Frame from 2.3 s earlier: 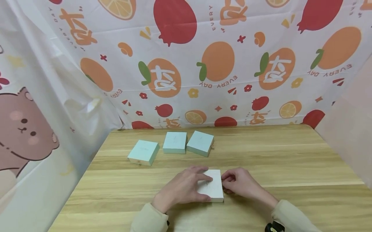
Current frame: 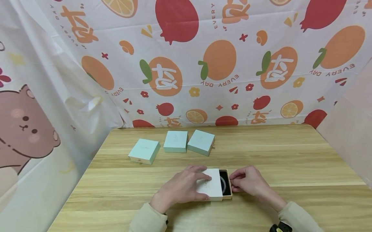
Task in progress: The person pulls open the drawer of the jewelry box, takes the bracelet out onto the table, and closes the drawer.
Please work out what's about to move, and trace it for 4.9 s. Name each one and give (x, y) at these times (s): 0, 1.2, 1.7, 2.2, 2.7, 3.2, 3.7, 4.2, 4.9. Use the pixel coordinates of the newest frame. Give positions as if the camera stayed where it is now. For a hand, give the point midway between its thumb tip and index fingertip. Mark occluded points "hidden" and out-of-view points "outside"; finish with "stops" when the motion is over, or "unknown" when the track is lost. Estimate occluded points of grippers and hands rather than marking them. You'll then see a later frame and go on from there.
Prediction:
pale bangle bracelet: (223, 185) (223, 185) (223, 185) (223, 185) (223, 185) (223, 185) (229, 182) (229, 182) (234, 182)
right hand: (221, 183) (227, 183) (229, 183) (232, 183) (235, 183) (226, 178) (220, 178) (224, 177) (232, 177)

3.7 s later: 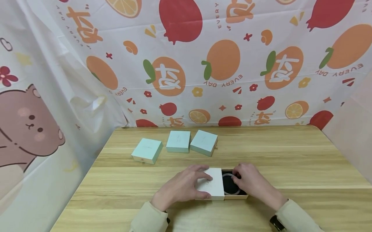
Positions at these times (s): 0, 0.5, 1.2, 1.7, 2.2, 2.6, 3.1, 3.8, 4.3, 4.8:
pale bangle bracelet: (231, 184) (232, 183) (237, 183) (238, 182) (240, 178) (247, 170) (252, 167) (263, 158) (268, 153) (269, 149)
right hand: (223, 179) (227, 178) (235, 178) (236, 179) (239, 175) (246, 168) (253, 165) (264, 156) (266, 153) (267, 153)

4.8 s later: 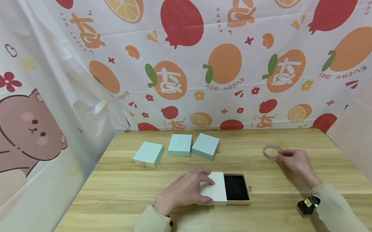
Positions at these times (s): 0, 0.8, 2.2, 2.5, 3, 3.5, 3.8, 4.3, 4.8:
right hand: (269, 156) (266, 159) (239, 181) (238, 182) (238, 184) (238, 184) (236, 184) (234, 184) (232, 183)

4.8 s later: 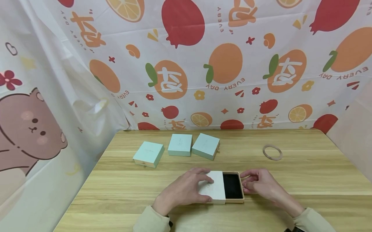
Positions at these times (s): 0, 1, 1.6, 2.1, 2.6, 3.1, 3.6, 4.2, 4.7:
right hand: (232, 183) (228, 183) (225, 183) (222, 183) (219, 183) (216, 182) (214, 182) (221, 182) (234, 184)

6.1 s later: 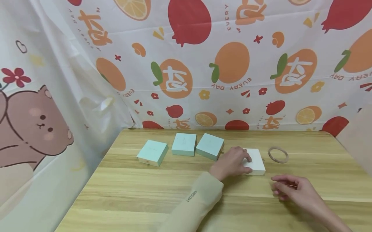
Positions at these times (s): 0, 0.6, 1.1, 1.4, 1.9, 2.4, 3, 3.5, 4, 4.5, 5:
white jewelry box with drawer: (253, 161) (255, 158) (256, 157) (257, 155) (258, 154) (255, 154) stops
mint green jewelry box: (210, 146) (210, 146) (210, 146) (210, 146) (210, 146) (206, 142) (212, 151) (207, 170) (202, 181) (203, 183) (202, 186)
left hand: (242, 167) (245, 164) (245, 163) (247, 161) (248, 159) (220, 152) (205, 166) (202, 185) (197, 198) (195, 186) (193, 190)
right hand: (264, 183) (266, 183) (264, 183) (264, 181) (265, 182) (265, 179) (262, 178) (262, 179) (259, 180) (255, 182) (247, 184)

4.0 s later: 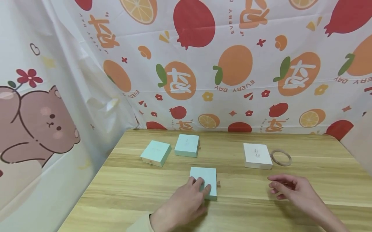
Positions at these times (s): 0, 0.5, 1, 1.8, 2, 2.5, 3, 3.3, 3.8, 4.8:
left hand: (199, 198) (197, 187) (195, 190) stops
right hand: (261, 182) (257, 183) (250, 185) (210, 188) (208, 189) (206, 188) (206, 190) (206, 190) (207, 191) (213, 192)

